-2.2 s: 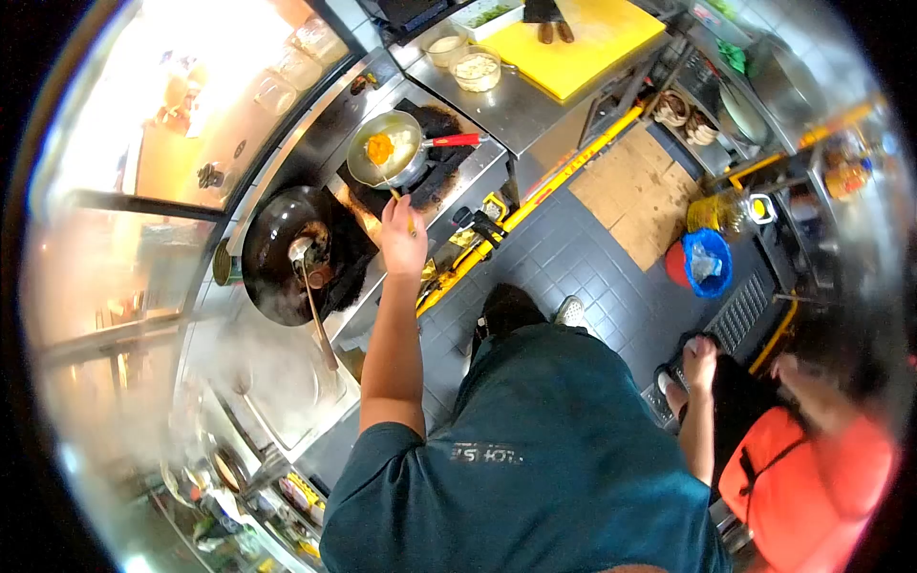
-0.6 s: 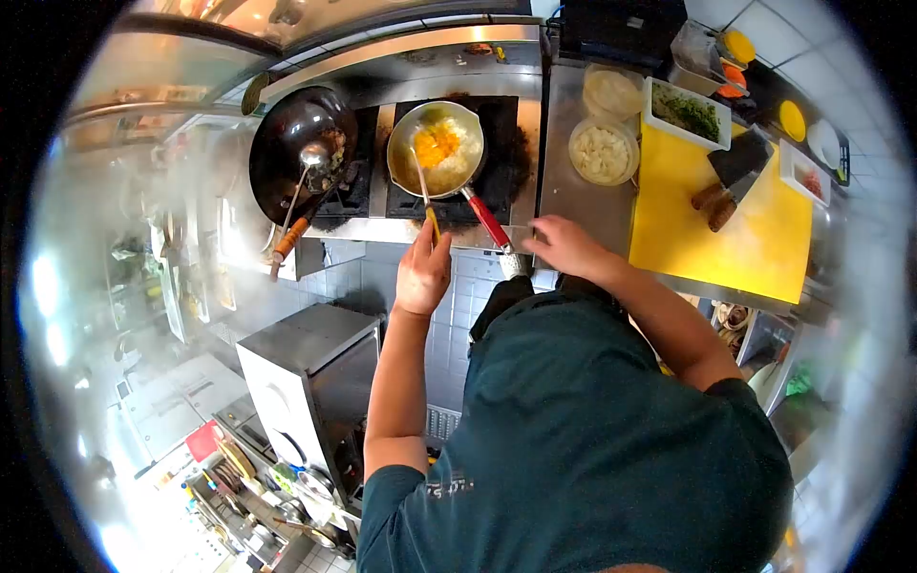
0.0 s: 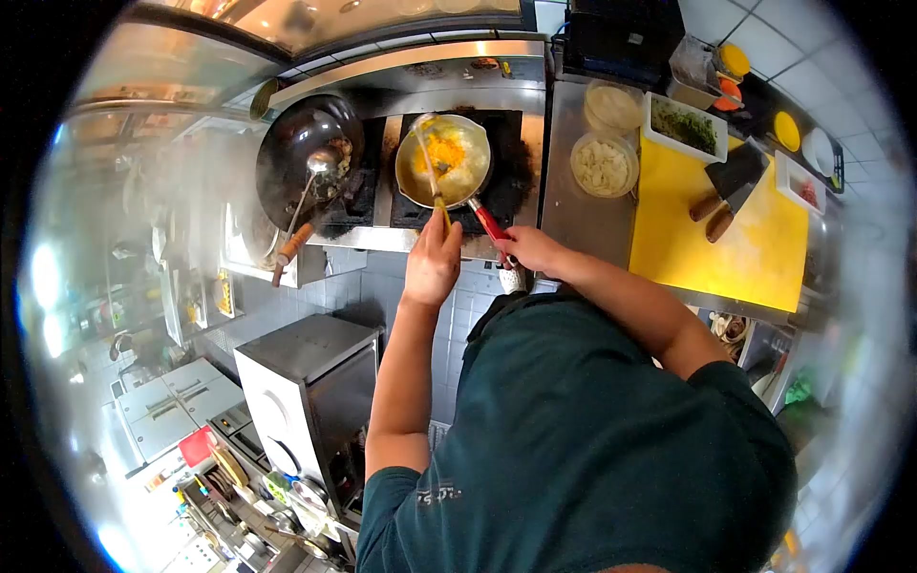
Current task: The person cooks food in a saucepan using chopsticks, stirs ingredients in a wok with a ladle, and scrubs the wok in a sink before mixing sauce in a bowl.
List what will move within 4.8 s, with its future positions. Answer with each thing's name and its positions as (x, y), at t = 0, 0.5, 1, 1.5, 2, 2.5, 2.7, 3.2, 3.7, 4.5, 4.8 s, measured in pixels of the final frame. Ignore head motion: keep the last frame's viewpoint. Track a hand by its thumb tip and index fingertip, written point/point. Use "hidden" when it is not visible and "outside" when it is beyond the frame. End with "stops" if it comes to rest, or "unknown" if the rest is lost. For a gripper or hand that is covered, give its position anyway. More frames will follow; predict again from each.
yellow-handled metal ladle: (434, 182) (437, 204) (435, 215) (434, 203) (460, 203) stops
left hand: (455, 239)/(457, 223) (444, 267)/(450, 254) (432, 288)/(438, 270) (452, 258)/(455, 244) (527, 259)/(496, 222) (466, 229)/(484, 229) (442, 244)/(449, 241) (500, 187)/(496, 175) (436, 171)/(437, 163) (411, 182)/(409, 172) (424, 186)/(421, 175)
right hand: (493, 239)/(498, 252) (494, 243)/(497, 253) (494, 242)/(494, 250) (518, 237)/(523, 234) (609, 180)/(612, 177) (609, 173)/(611, 173) (613, 172)/(613, 170) (507, 182)/(503, 178) (448, 165)/(447, 156) (596, 177)/(592, 175) (601, 174)/(595, 171)

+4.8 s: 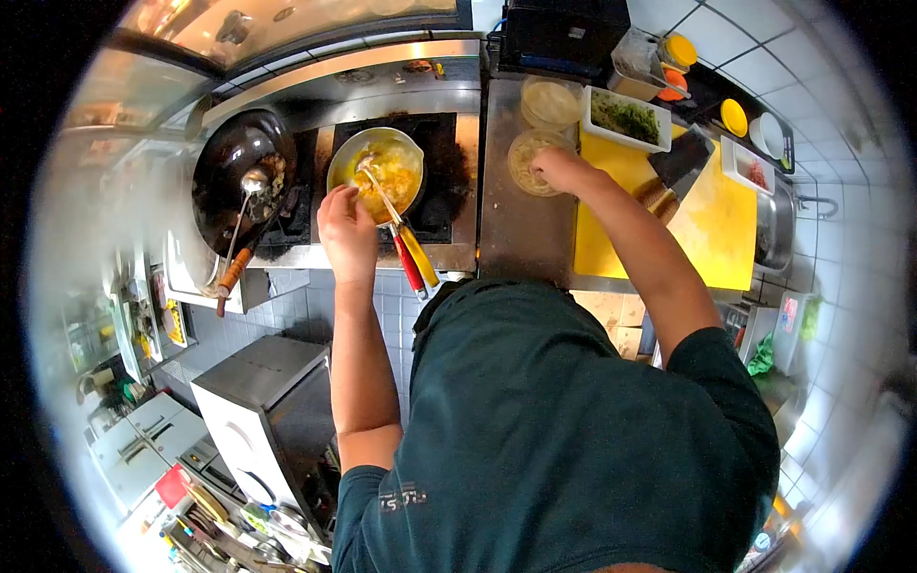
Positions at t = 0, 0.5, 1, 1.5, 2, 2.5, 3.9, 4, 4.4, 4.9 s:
left hand: (357, 203)/(353, 192) (410, 206)/(408, 194) (396, 216)/(395, 206) (402, 218)/(402, 207) (404, 215)/(404, 205) (475, 185)/(466, 161) (348, 197)/(345, 179) (348, 200)/(343, 182) (371, 204)/(367, 185) (379, 216)/(376, 199)
right hand: (540, 173)/(534, 171) (549, 167)/(547, 160) (543, 174)/(543, 173) (545, 170)/(544, 164) (546, 166)/(547, 161) (519, 156)/(513, 156) (458, 164)/(451, 163) (526, 154)/(524, 151) (547, 175)/(542, 173) (543, 169)/(536, 161)

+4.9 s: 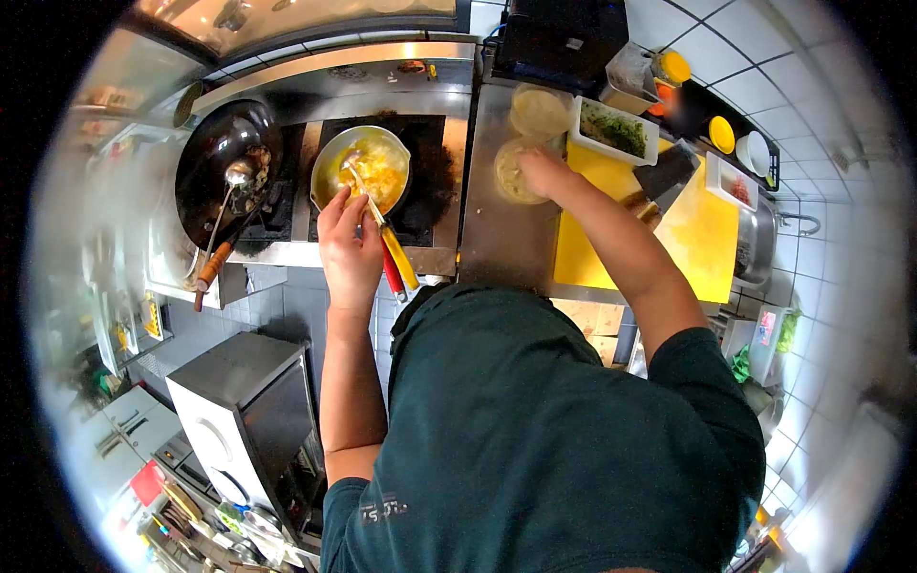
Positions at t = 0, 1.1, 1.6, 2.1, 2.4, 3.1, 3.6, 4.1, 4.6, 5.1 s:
yellow-handled metal ladle: (378, 216) (378, 216) (378, 216) (378, 216) (378, 216) (378, 216) (378, 216) (378, 216) (353, 217) (355, 234)
pale food pieces: hidden (455, 164) (381, 173) (352, 179) (352, 170) (325, 161) hidden hidden hidden hidden
left hand: (365, 216)/(362, 199) (442, 166)/(444, 159) (379, 176)/(389, 171) (350, 181)/(358, 177) (352, 175)/(355, 169) (316, 170)/(318, 160) (340, 196)/(339, 193) (358, 232)/(361, 220) (383, 269)/(380, 257) (371, 291)/(374, 277)
right hand: (529, 177)/(522, 168) (465, 153)/(458, 150) (390, 173)/(382, 169) (356, 183)/(351, 179) (355, 171)/(351, 166) (342, 164)/(334, 160) (370, 178)/(368, 178) (359, 163)/(362, 160) (353, 168)/(349, 164) (397, 197)/(396, 180)

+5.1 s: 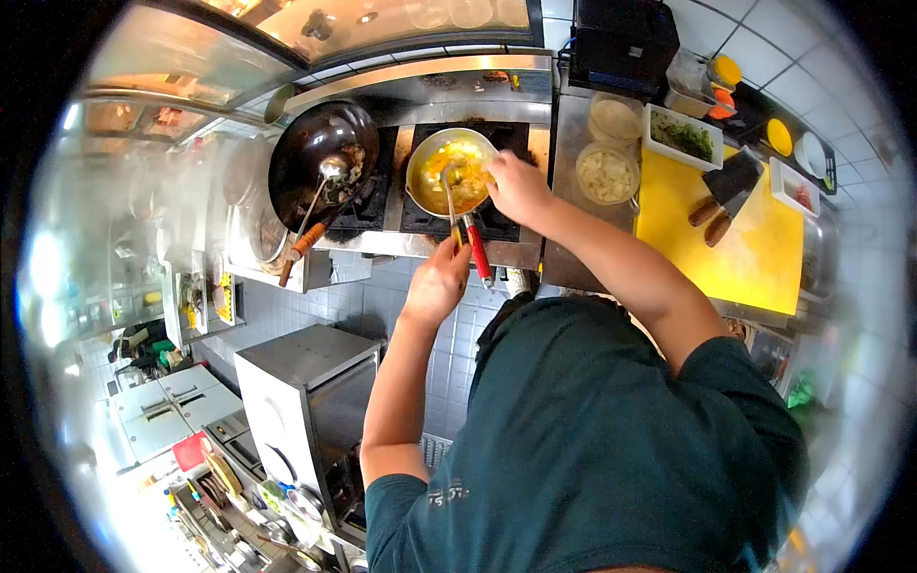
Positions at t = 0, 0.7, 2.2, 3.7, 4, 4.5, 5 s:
yellow-handled metal ladle: (451, 212) (462, 216) (434, 236) (762, 438) (769, 439) (786, 432) (674, 337)
left hand: (463, 265)/(466, 252) (465, 270)/(469, 257) (433, 315)/(434, 297) (760, 431)/(759, 430) (769, 427)/(768, 425) (782, 416)/(780, 410) (649, 337)/(648, 321)
right hand: (489, 186)/(488, 172) (476, 270)/(476, 266) (497, 273)/(506, 269) (584, 489)/(580, 486) (597, 489)/(593, 486) (618, 484)/(616, 482) (632, 441)/(632, 441)

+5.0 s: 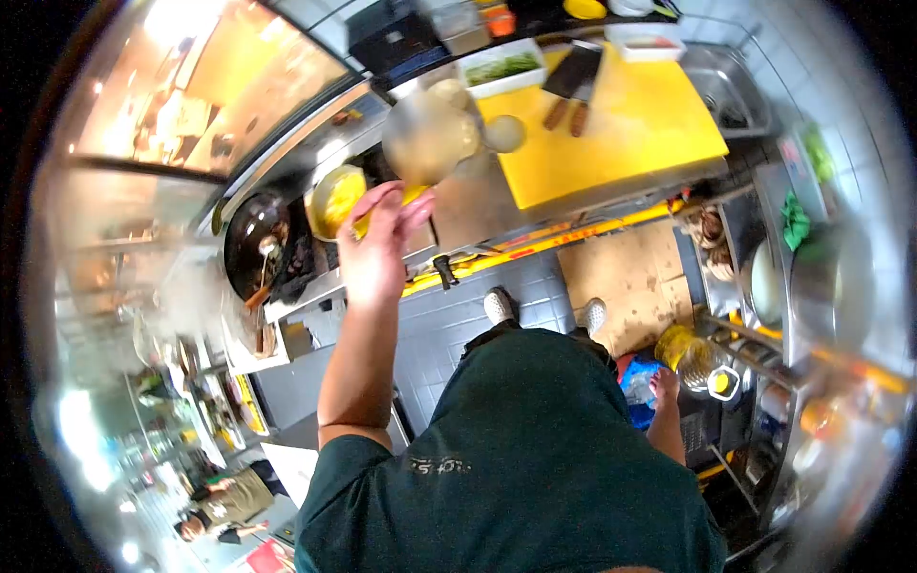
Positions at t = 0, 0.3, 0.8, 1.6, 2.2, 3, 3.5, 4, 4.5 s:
yellow-handled metal ladle: (430, 183) (308, 236) (315, 249) (343, 237) (366, 228) stops
left hand: (393, 193)/(403, 187) (310, 253)/(307, 244) (321, 274)/(319, 263) (353, 262)/(352, 251) (542, 245)/(549, 210) (660, 140)/(648, 121) stops
right hand: (649, 376)/(649, 377) (618, 330)/(618, 329) (597, 323)/(596, 324) (607, 344)/(609, 340) (672, 317)/(669, 312) (763, 208)/(758, 196) (770, 197)/(765, 188) (770, 195)/(765, 189) (763, 219)/(758, 216)

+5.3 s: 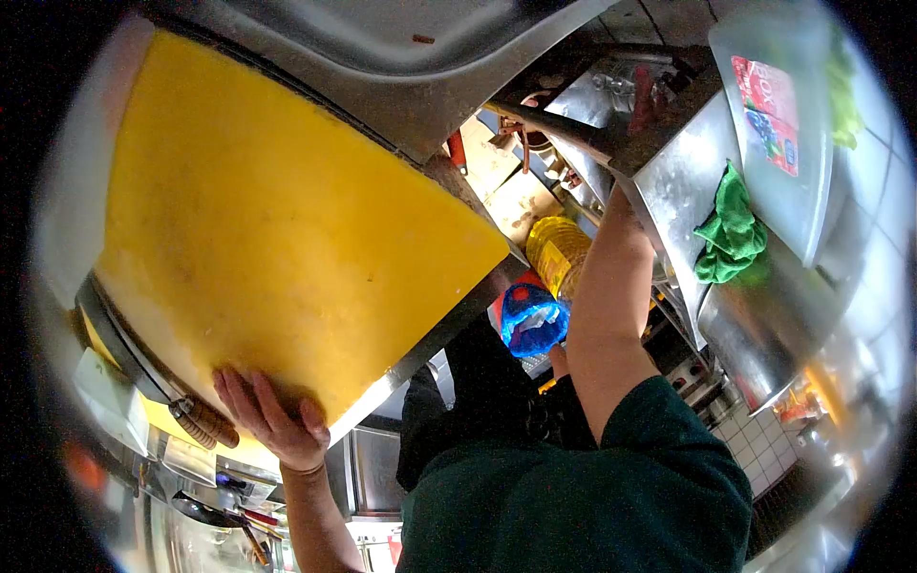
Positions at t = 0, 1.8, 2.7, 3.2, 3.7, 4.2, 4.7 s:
clear glass bowl: hidden (603, 198) (268, 382) (249, 419) stops
wooden spoon: hidden hidden (255, 401) (252, 428) (217, 448) (257, 413) (257, 413)
bunch of wooden spoons: hidden (598, 232) (292, 455) (294, 499) (284, 484) (501, 414) hidden
left hand: (304, 405)/(252, 368) (307, 405)/(258, 379) (324, 525)/(273, 492) (297, 517)/(268, 494) (280, 540)/(263, 524) (307, 521)/(272, 523) (320, 465)/(282, 459)
right hand: (672, 90)/(660, 83) (596, 247)/(584, 249) (327, 491)/(313, 467) (310, 522)/(311, 502) (317, 507)/(310, 493) (487, 442)/(486, 449) (649, 149)/(642, 146)

